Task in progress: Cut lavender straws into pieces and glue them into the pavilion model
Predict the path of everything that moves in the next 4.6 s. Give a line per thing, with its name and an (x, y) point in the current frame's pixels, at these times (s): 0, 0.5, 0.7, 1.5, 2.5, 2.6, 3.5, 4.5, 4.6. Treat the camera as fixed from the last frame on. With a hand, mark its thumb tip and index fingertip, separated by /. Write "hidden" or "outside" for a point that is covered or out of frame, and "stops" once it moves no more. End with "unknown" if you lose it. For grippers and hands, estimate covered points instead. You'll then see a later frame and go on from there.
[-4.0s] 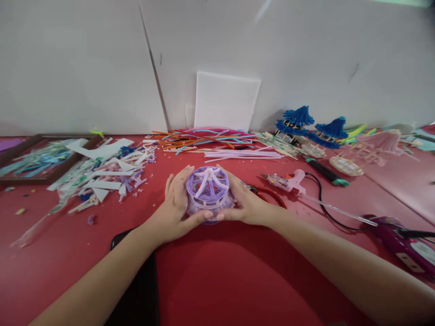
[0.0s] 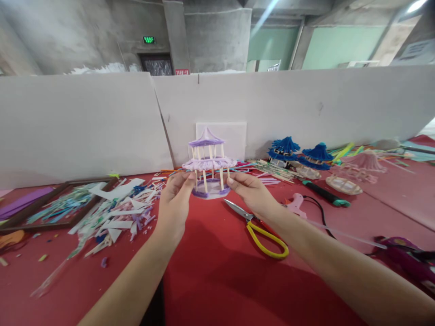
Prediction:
right hand: (225, 178)/(219, 183) (224, 182)/(219, 187) (224, 182)/(219, 187) (225, 182)/(221, 187) (225, 181)/(222, 187) (226, 181)/(222, 186) (227, 178)/(222, 179) (227, 177)/(227, 169) (227, 178)/(226, 170)

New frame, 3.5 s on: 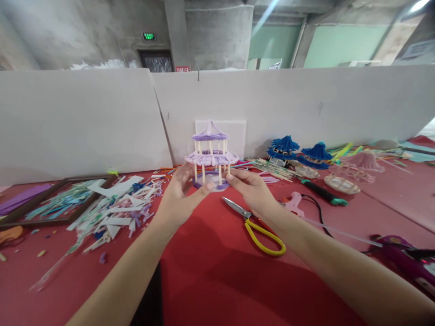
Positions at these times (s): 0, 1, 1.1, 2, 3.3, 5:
lavender two-tier pavilion model: (211, 158) (206, 159) (206, 160) (205, 165) (206, 169) (207, 180)
left hand: (216, 185)/(206, 165) (212, 179)/(200, 169) (210, 179)/(196, 169) (217, 188)/(202, 161) (216, 205)/(209, 178) unknown
right hand: (225, 175)/(221, 177) (226, 175)/(226, 166) (225, 175)/(225, 168) (240, 172)/(237, 171) (243, 185)/(236, 195) (244, 193)/(237, 205)

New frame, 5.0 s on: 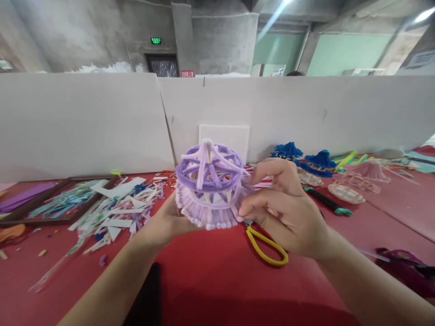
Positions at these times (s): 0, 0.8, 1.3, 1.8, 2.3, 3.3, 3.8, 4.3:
lavender two-tier pavilion model: (211, 187) (211, 179) (217, 182) (215, 180) (217, 180) (222, 186) (219, 184) (201, 178)
right hand: (248, 201)/(241, 214) (242, 201)/(239, 205) (253, 203)/(245, 213) (253, 201)/(246, 207) (252, 202)/(251, 194) (254, 189)/(247, 195) (253, 191)/(249, 195) (244, 183)/(245, 197)

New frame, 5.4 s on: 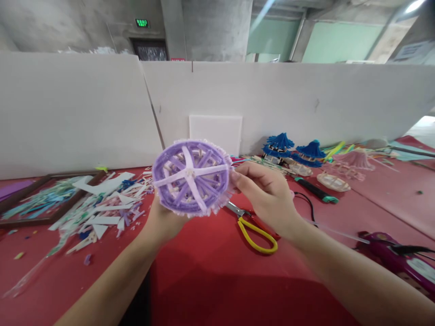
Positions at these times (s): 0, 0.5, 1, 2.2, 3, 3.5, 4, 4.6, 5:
lavender two-tier pavilion model: (193, 178) (195, 200) (199, 219) (199, 220) (201, 222) (207, 221) stops
left hand: (203, 204)/(196, 184) (210, 226)/(200, 197) (207, 244)/(203, 217) (209, 244)/(206, 220) (209, 246)/(203, 221) (199, 237)/(191, 203) unknown
right hand: (233, 174)/(234, 188) (227, 194)/(229, 207) (223, 213)/(232, 226) (225, 210)/(232, 224) (226, 209)/(233, 223) (238, 231)/(239, 235) (225, 243)/(222, 244) (222, 249)/(218, 253) (221, 247)/(215, 251)

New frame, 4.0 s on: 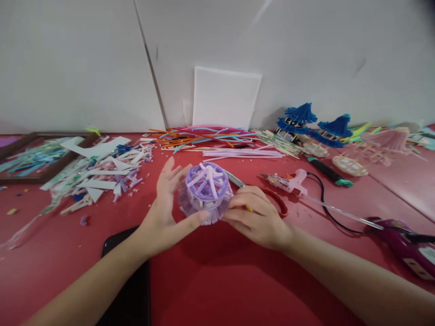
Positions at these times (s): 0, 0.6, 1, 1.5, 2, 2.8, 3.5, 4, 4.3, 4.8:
right hand: (227, 217)/(223, 217) (224, 222)/(218, 226) (223, 220)/(215, 224) (218, 221)/(216, 226) (220, 222)/(213, 224) (221, 221)/(218, 220) (223, 221)/(219, 223) (222, 220)/(219, 220) stops

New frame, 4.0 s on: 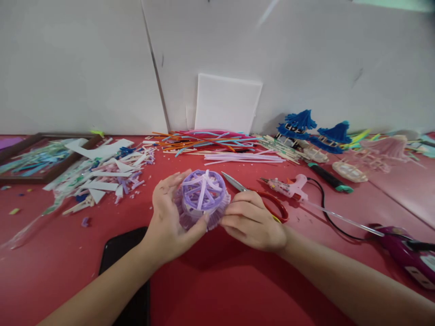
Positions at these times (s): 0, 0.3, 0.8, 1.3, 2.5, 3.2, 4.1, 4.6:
left hand: (205, 212)/(184, 179) (205, 212)/(180, 181) (201, 212)/(183, 182) (200, 211)/(181, 181) (196, 211)/(188, 177) (206, 215)/(183, 179) (206, 213)/(186, 182) (204, 212)/(188, 183)
right hand: (224, 223)/(220, 224) (224, 223)/(220, 224) (224, 222)/(220, 221) (221, 223)/(217, 225) (219, 227)/(215, 226) (217, 231)/(212, 235) (220, 226)/(218, 230) (217, 227)/(215, 230)

